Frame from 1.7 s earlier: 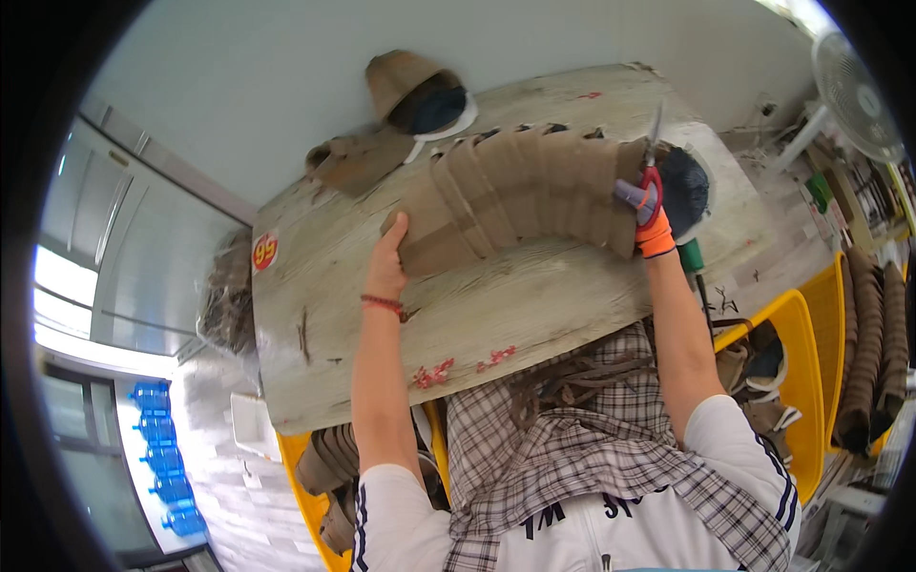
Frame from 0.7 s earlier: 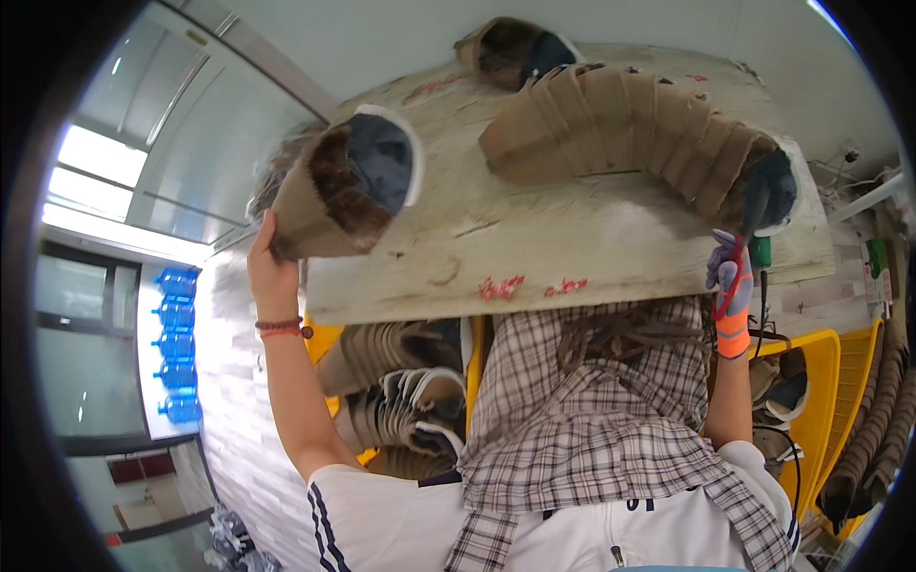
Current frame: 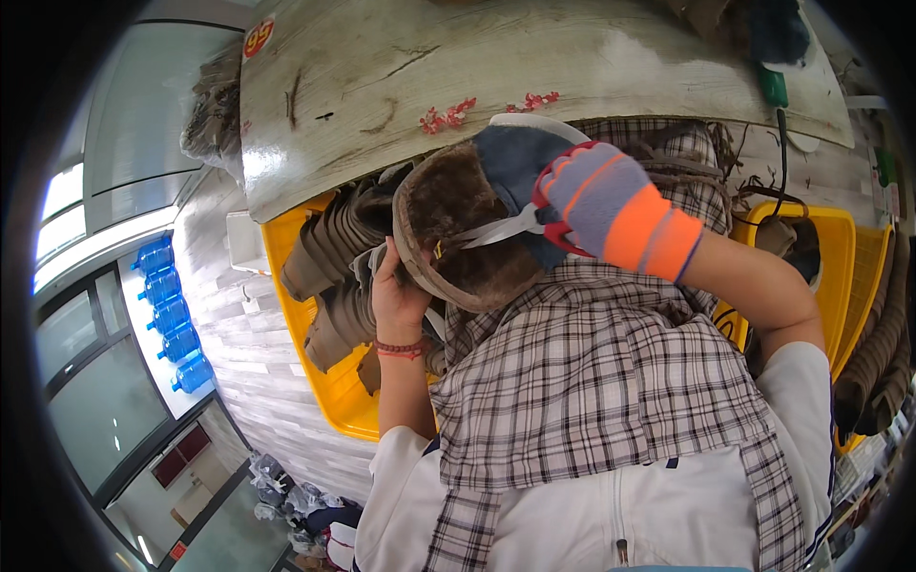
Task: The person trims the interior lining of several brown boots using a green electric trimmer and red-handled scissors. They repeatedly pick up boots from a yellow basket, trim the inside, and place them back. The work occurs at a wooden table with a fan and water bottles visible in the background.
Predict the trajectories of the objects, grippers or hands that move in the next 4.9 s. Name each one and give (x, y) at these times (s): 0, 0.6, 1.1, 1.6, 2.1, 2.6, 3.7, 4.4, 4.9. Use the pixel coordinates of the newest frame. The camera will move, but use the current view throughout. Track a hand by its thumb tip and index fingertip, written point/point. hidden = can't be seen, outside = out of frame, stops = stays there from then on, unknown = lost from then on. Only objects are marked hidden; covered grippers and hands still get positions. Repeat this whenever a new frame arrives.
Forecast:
long stack of nested brown boot uppers: (701, 14) (701, 14) (701, 14) (701, 14) (701, 14) (701, 14) (701, 14) outside (426, 56)
red-handled scissors: (527, 220) (498, 223) (509, 186) (498, 179) (546, 229) (547, 225) (816, 108) stops
brown fur-lined boot upper: (484, 219) (483, 222) (490, 224) (494, 227) (497, 218) (498, 215) (739, 47) (793, 43) outside
left hand: (386, 243)/(406, 226) (388, 242)/(411, 223) (390, 235)/(414, 219) (396, 225)/(418, 224) (397, 230)/(420, 224) (392, 236)/(412, 221) (685, 21)/(691, 15) outside (264, 121)/(297, 91)
right hand: (561, 224)/(559, 200) (533, 213)/(535, 203) (538, 185)/(543, 166) (531, 179)/(530, 154) (572, 242)/(573, 210) (571, 235)/(572, 209) (764, 67)/(760, 54) outside outside

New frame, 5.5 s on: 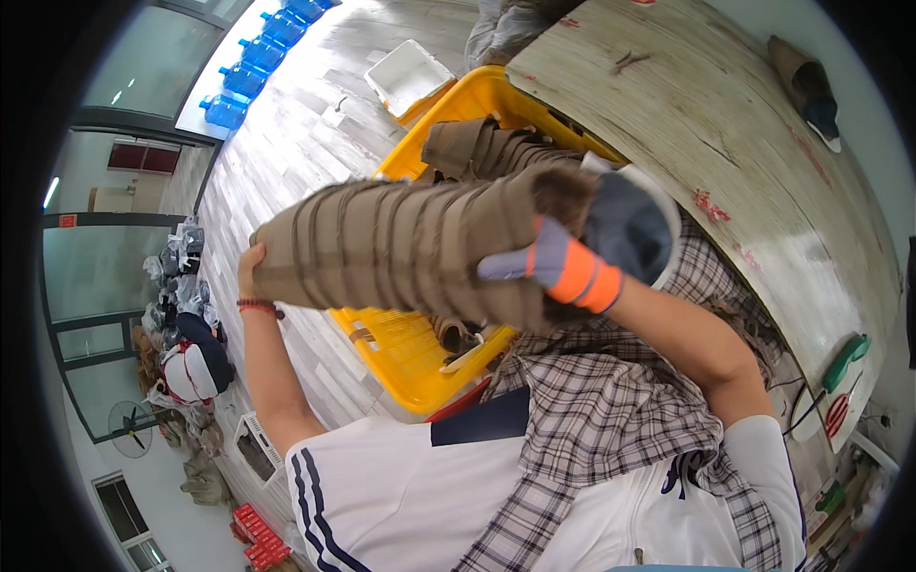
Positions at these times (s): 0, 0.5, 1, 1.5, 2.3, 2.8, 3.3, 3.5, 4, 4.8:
long stack of nested brown boot uppers: (451, 246) (427, 271) (433, 270) (423, 266) (409, 278) (418, 284) (423, 291) (432, 294) (432, 283) hidden
brown fur-lined boot upper: (601, 229) (523, 273) (515, 268) (496, 260) (472, 316) (472, 347) (481, 357) (478, 357) hidden hidden
left hand: (257, 246)/(278, 231) (299, 254)/(304, 249) (321, 267)/(308, 264) (447, 313)/(401, 267) (440, 318)/(407, 293) (433, 340)/(419, 302) (351, 261)/(335, 261) (354, 261)/(340, 255) (444, 146)/(435, 131) (786, 415)/(788, 421)
right hand: (489, 270)/(475, 231) (424, 290)/(429, 274) (413, 287)/(429, 283) (420, 296)/(423, 279) (454, 343)/(441, 318) (602, 300)/(589, 284) (650, 286)/(639, 272) (646, 290)/(636, 277) (794, 356)/(793, 344) (793, 507)/(790, 505)

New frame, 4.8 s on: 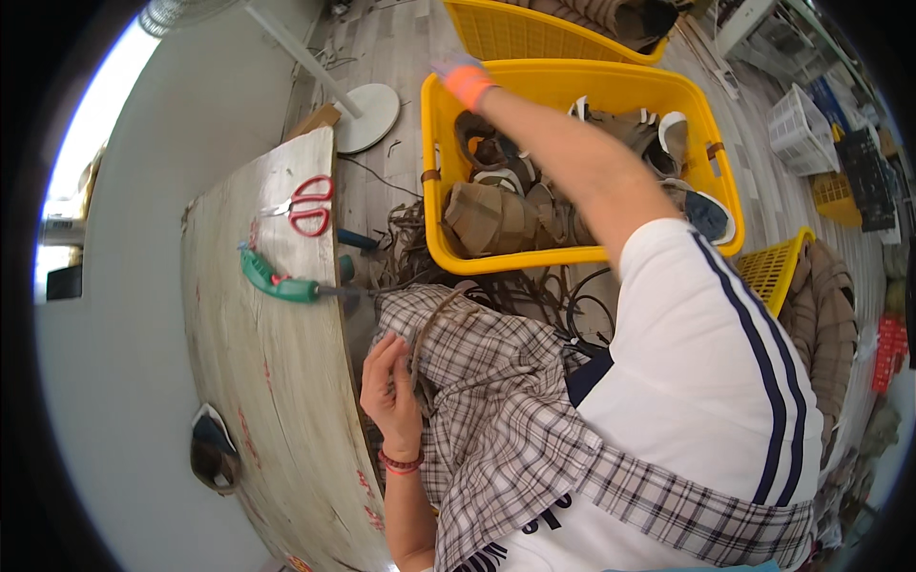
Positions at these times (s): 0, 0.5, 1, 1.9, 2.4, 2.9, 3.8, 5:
short stack of brown boot uppers: (690, 212) (670, 217) (644, 216) (268, 276) (205, 390) stops
loose stack of brown boot uppers with white trim: (522, 219) (522, 219) (530, 211) (535, 190) (577, 230) (563, 225) (559, 215) (242, 462)
left hand: (397, 362)/(398, 345) (470, 220)/(456, 207) (499, 228)/(481, 237) (257, 448)/(243, 443) (402, 298)/(389, 275) (513, 247)/(498, 247) (519, 246)/(508, 255) (322, 539)/(301, 527)
right hand: (445, 74)/(448, 74) (649, 234)/(633, 220) (642, 225)/(637, 225) (305, 336)/(285, 277) (609, 219)/(624, 218) (591, 230)/(607, 233) (581, 230)/(597, 233) (214, 362)/(214, 340)

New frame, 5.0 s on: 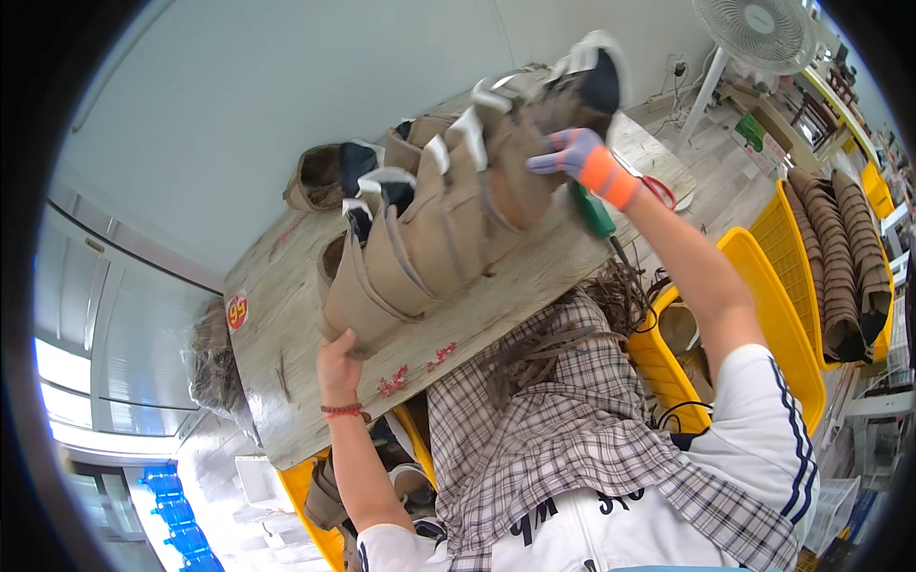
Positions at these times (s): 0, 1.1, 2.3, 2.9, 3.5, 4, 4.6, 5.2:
loose stack of brown boot uppers with white trim: (465, 207) (430, 217) stops
green electric trimmer: (593, 209) (615, 173) (500, 367) (478, 375) (437, 382) (429, 364) (421, 323) (530, 290)
brown boot upper with white trim: (358, 303) (267, 403) (360, 427) (351, 455) (317, 500) (302, 495) (357, 450) (281, 489)
brown boot upper with white trim: hidden (335, 317) (335, 317) (335, 317) (335, 317) (335, 317) (335, 317) (347, 266)
left hand: (355, 328)/(347, 298) (248, 407)/(247, 382) (319, 411)/(318, 398) (313, 426)/(313, 396) (338, 437)/(311, 406) (372, 409)/(346, 395) (404, 410)/(390, 397) (369, 299)/(351, 290)
right hand: (539, 155)/(540, 149) (613, 178)/(617, 187) (534, 383)/(523, 336) (513, 391)/(503, 348) (473, 406)/(456, 363) (463, 400)/(448, 347) (454, 365)/(456, 330) (541, 321)/(549, 299)

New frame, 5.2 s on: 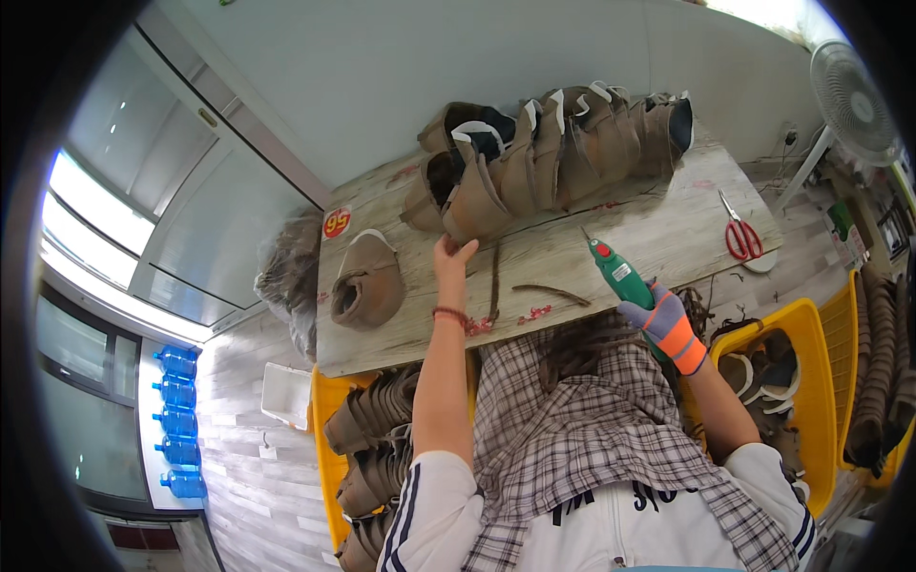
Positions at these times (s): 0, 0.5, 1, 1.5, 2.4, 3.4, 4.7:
green electric trimmer: (623, 276) (616, 279) (592, 314) (588, 319) (555, 319) (562, 276) (581, 284)
brown boot upper with white trim: (474, 200) (420, 220) (443, 287) (459, 295) (452, 311) (467, 270) (496, 271)
left hand: (475, 244)/(459, 232) (362, 230)/(372, 214) (363, 283)/(376, 268) (381, 293)/(394, 276) (398, 322)/(399, 290) (493, 330)/(495, 320) (512, 336)/(516, 326)
right hand: (623, 307)/(634, 293) (614, 314)/(632, 280) (601, 343)/(618, 295) (597, 351)/(615, 302) (565, 357)/(569, 304) (565, 315)/(576, 284) (584, 319)/(595, 299)

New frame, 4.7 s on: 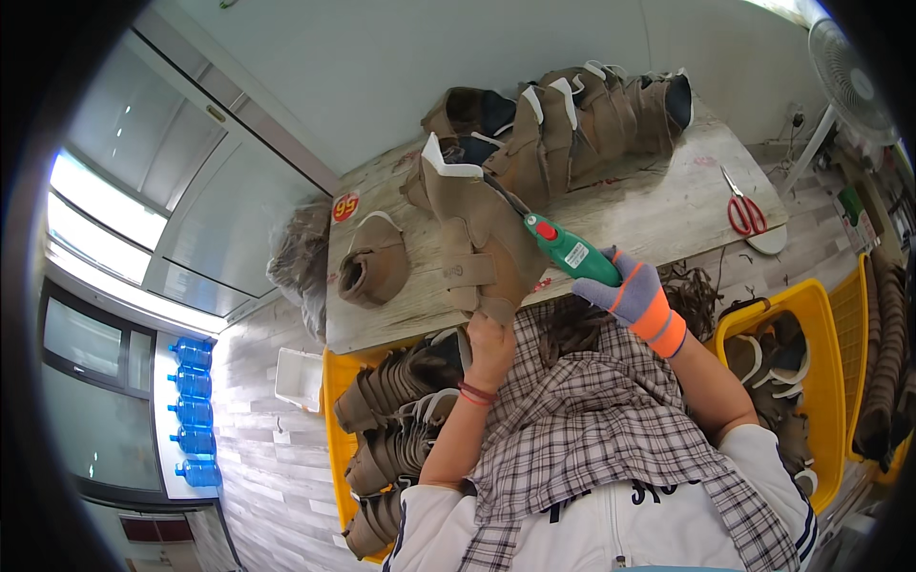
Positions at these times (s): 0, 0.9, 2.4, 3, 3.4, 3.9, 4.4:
green electric trimmer: (572, 253) (643, 242) (573, 279) (545, 288) (529, 274) (525, 252) (533, 239)
brown boot upper with white trim: (484, 240) (350, 259) (337, 244) stops
brown boot upper with white trim: (521, 157) (521, 157) (411, 257) (417, 269) (401, 257) (411, 240) (441, 241)
left hand: (509, 309)/(512, 299) (350, 307)/(342, 299) (349, 266)/(363, 248) (365, 280)/(378, 257) (385, 297)/(377, 262) (449, 299)/(448, 278) (484, 317)/(489, 300)
right hand: (576, 287)/(588, 269) (644, 267)/(649, 262) (583, 308)/(597, 261) (557, 321)/(566, 266) (540, 318)/(548, 262) (536, 297)/(549, 250) (544, 272)/(551, 261)

